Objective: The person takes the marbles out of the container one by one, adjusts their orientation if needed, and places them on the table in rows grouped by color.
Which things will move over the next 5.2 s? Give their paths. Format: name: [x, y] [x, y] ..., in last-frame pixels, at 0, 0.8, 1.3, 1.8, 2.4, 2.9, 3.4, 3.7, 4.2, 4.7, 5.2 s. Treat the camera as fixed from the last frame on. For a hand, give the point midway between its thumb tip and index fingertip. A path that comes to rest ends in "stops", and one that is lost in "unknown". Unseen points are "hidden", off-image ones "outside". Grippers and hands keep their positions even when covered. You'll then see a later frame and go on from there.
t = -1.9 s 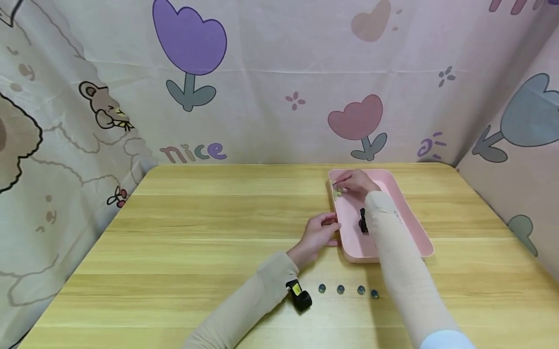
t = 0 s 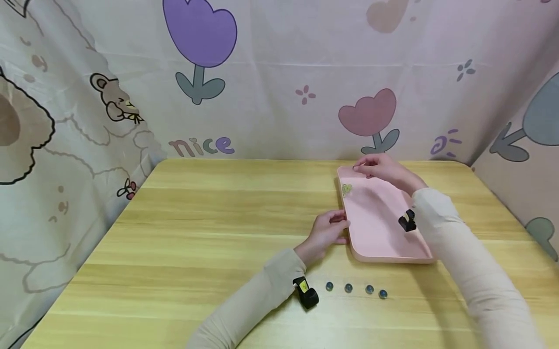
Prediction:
blue glass marble: [355, 169] [370, 185] [383, 209] [387, 243] [396, 259] [406, 272] [404, 286] [403, 290] stops
right hand: [352, 168] [369, 187] [383, 213] [388, 246] [396, 265] [405, 278] [406, 292] [403, 295] [400, 296] stops

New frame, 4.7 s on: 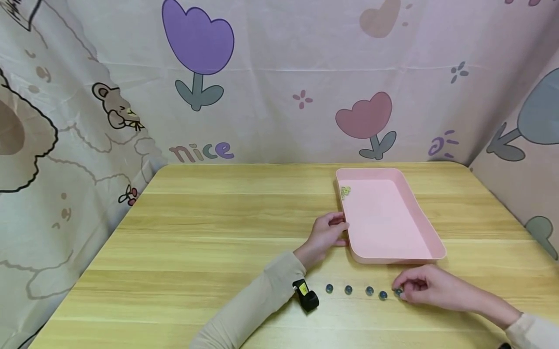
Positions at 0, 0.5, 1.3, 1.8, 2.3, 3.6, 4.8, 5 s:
right hand: [397, 298] [396, 298] [396, 298] [396, 295] [403, 293] [389, 226] [388, 219] [379, 203]

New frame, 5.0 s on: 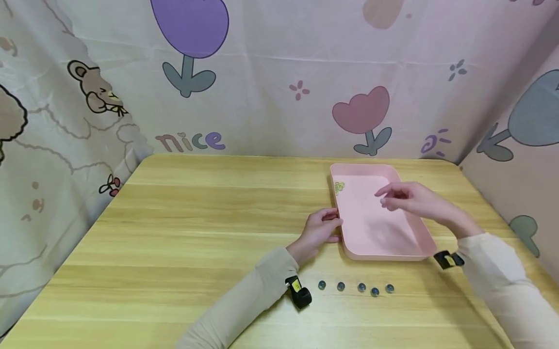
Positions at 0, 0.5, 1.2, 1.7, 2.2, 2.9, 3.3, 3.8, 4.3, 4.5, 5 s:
yellow glass marble: hidden hidden hidden hidden [339, 187] [340, 187] [342, 187] [348, 174] [362, 171] [367, 170] [359, 175]
right hand: [375, 201] [351, 181] [338, 188] [334, 192] [334, 195] [334, 192] [339, 188] [344, 175] [357, 172] [362, 171] [356, 177]

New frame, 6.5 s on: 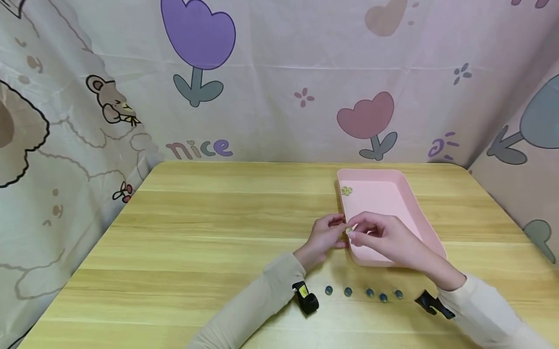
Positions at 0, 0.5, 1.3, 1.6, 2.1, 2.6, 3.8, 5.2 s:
yellow glass marble: [348, 231] [343, 264] [333, 313] [331, 317] [330, 312] stops
right hand: [345, 234] [341, 270] [330, 322] [328, 326] [322, 319] [322, 320] [326, 323] [346, 281]

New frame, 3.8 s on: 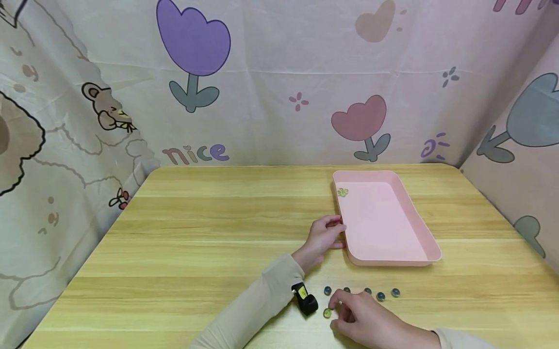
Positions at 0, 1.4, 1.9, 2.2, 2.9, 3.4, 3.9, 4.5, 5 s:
right hand: [325, 323] [343, 281] [350, 226] [355, 201] [353, 191] [345, 176] [342, 182] [339, 186] [338, 189]

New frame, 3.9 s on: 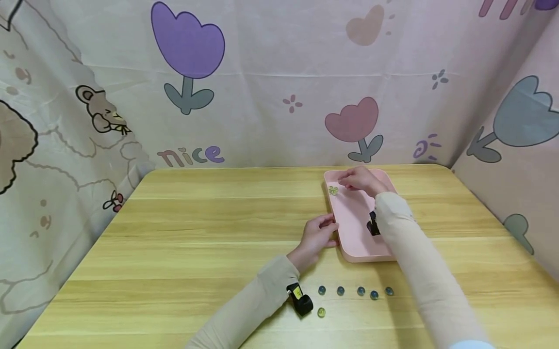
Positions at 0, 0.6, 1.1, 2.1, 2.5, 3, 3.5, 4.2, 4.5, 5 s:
yellow glass marble: [335, 189] [335, 189] [334, 188] [335, 187] [334, 187] [334, 185] [338, 169] [344, 166] [345, 172] [345, 178]
right hand: [336, 182] [334, 186] [333, 189] [333, 189] [333, 189] [331, 186] [336, 171] [343, 168] [345, 176] [343, 182]

